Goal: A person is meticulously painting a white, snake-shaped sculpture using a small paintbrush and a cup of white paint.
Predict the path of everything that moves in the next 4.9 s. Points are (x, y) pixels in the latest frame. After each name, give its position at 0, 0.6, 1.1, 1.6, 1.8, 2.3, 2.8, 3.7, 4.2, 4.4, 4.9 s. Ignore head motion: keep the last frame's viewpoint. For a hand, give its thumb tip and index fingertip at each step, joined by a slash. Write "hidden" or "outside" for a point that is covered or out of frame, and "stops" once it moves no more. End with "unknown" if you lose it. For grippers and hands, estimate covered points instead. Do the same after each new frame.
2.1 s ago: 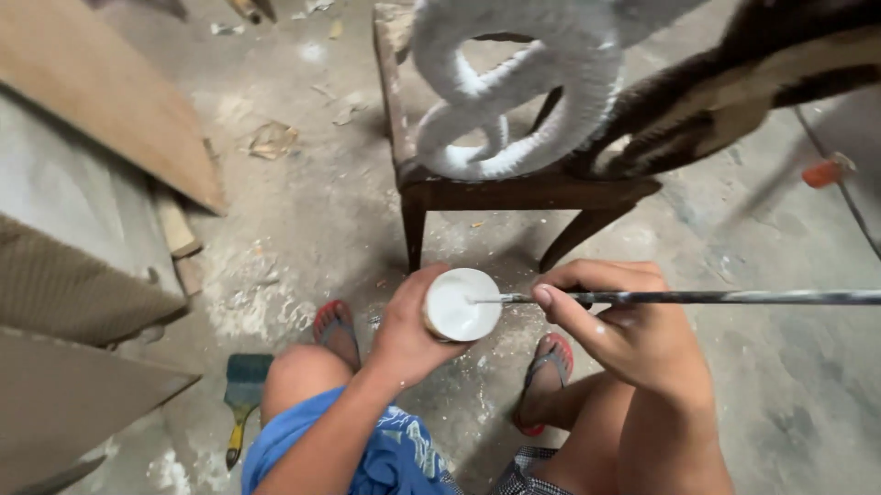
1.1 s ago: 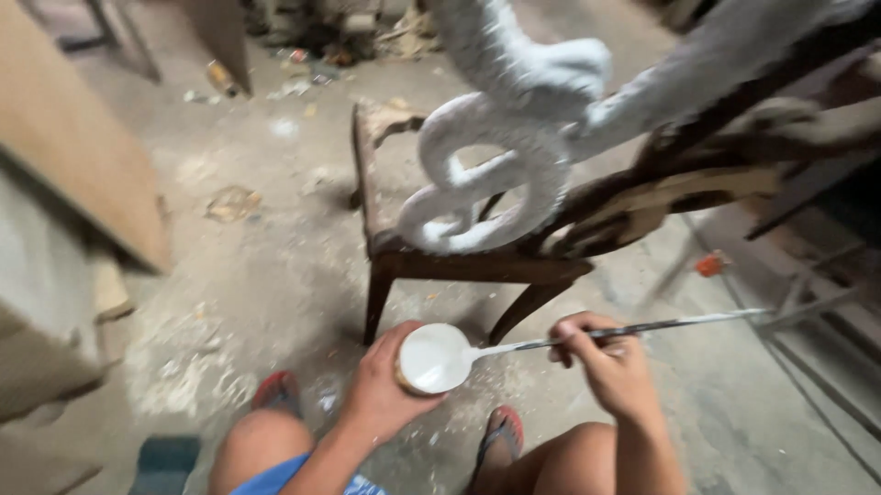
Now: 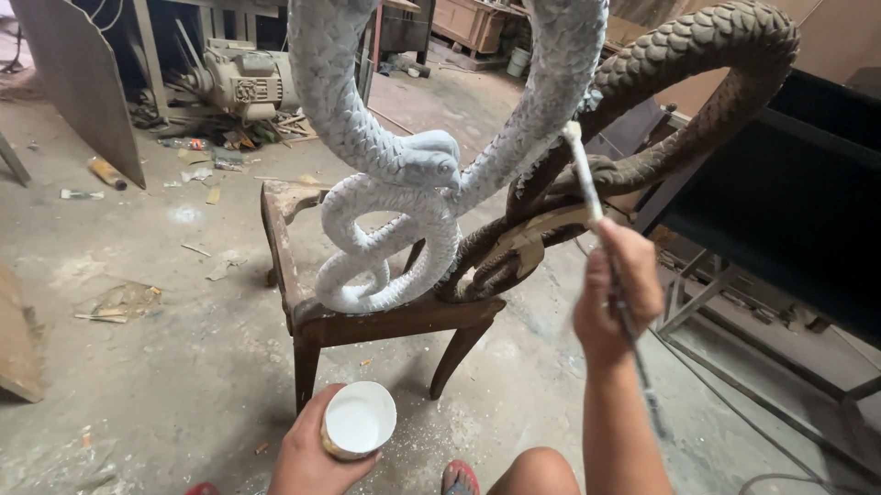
long thin paintbrush: (613, 275) (613, 281) (596, 292) (565, 320) (576, 302) (589, 287) (571, 312) (544, 319) (550, 321) (537, 317) (569, 315)
left hand: (377, 456)/(346, 390) (379, 457)/(348, 390) (379, 457)/(350, 390) (379, 457)/(347, 390) (379, 461)/(347, 391) (379, 459)/(348, 389) (380, 460)/(351, 393) (379, 461)/(348, 390) (382, 463)/(357, 396) (383, 462)/(355, 394) (390, 459)/(365, 395)
right hand: (599, 251)/(597, 230) (595, 252)/(591, 230) (575, 264)/(574, 239) (536, 285)/(530, 266) (559, 275)/(557, 254) (574, 259)/(573, 239) (555, 280)/(553, 261) (527, 295)/(527, 273) (534, 293)/(533, 272) (516, 296)/(514, 276) (550, 284)/(541, 265)

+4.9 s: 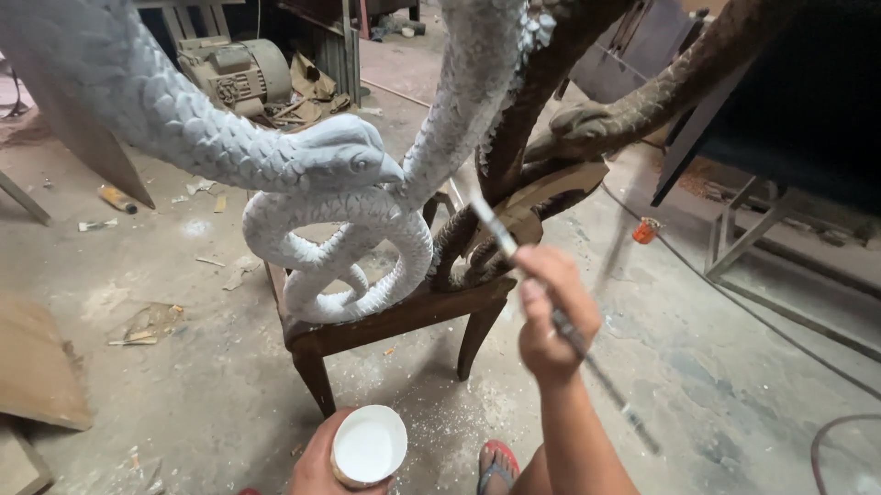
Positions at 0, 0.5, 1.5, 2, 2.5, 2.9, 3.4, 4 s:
paper cup of white paint: (368, 447) (369, 447) (369, 449) (364, 453) (371, 456) (359, 445) (357, 446) (342, 443)
long thin paintbrush: (557, 320) (546, 308) (506, 347) (538, 336) (466, 403) (506, 361) (493, 397) (560, 349)
left hand: (392, 480)/(359, 413) (390, 482)/(356, 412) (388, 488)/(353, 414) (385, 486)/(345, 414) (384, 488)/(354, 419) (379, 482)/(337, 413) (376, 481)/(335, 414) (364, 481)/(321, 414)
right hand: (530, 283)/(516, 260) (524, 283)/(519, 262) (474, 311)/(471, 284) (518, 316)/(512, 305) (382, 435)/(394, 443) (431, 390)/(431, 401) (455, 408)/(449, 405) (527, 335)/(519, 305)

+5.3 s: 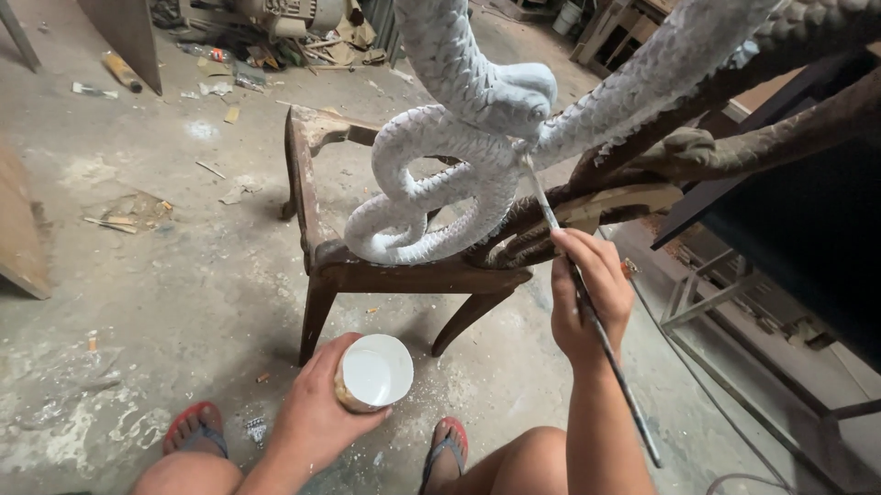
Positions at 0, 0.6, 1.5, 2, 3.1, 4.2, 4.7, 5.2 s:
paper cup of white paint: (373, 373) (375, 374) (370, 374) (364, 373) (356, 369) (355, 367) (357, 369) (360, 372)
long thin paintbrush: (588, 305) (585, 313) (579, 320) (609, 321) (630, 316) (668, 319) (589, 316) (612, 327)
right hand: (559, 258)/(557, 236) (562, 265)/(558, 242) (557, 271)/(558, 248) (589, 266)/(580, 244) (614, 255)/(606, 232) (654, 237)/(649, 210) (584, 242)/(590, 212) (603, 247)/(603, 222)

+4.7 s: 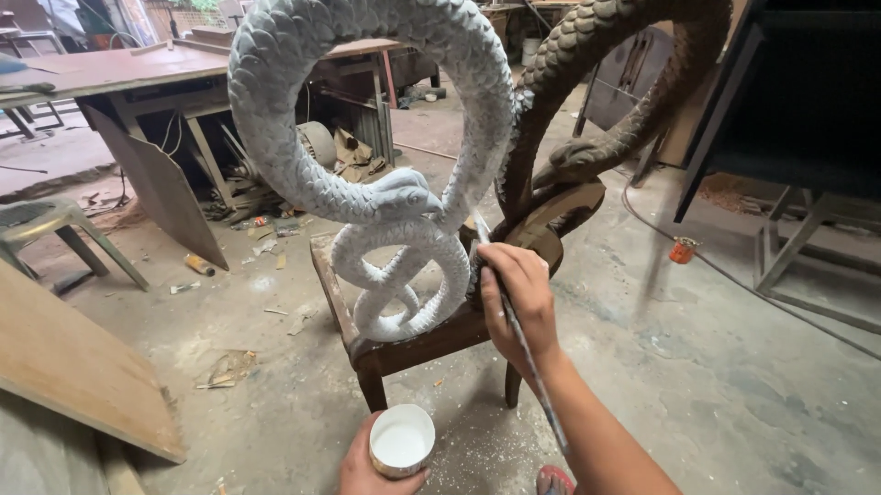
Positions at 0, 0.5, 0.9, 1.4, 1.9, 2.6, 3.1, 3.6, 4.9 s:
long thin paintbrush: (516, 327) (537, 329) (553, 328) (544, 333) (521, 319) (505, 340) (496, 334) (523, 336) (505, 335)
right hand: (487, 272)/(481, 248) (502, 270)/(495, 251) (513, 270)/(503, 251) (502, 279)/(498, 256) (492, 271)/(490, 245) (471, 295)/(467, 270) (474, 285)/(466, 260) (492, 282)/(490, 254) (473, 291)/(467, 267)

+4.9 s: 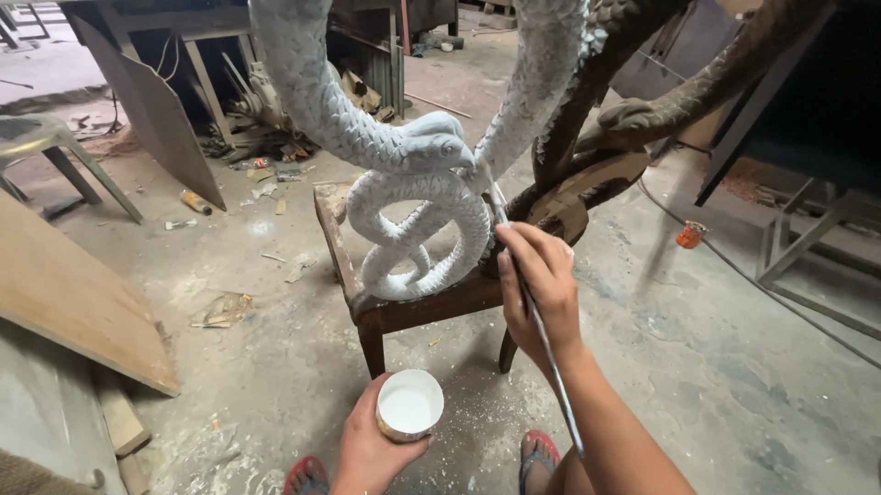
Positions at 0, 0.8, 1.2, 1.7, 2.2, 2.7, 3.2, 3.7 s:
long thin paintbrush: (533, 308) (504, 302) (537, 298) (518, 309) (534, 304) (540, 312) (492, 290) (532, 308)
right hand: (503, 257)/(498, 230) (492, 259)/(478, 230) (501, 243)/(492, 211) (496, 260)/(484, 234) (498, 253)/(493, 228) (496, 253)/(488, 232) (454, 232)/(457, 219) (481, 250)/(479, 235)

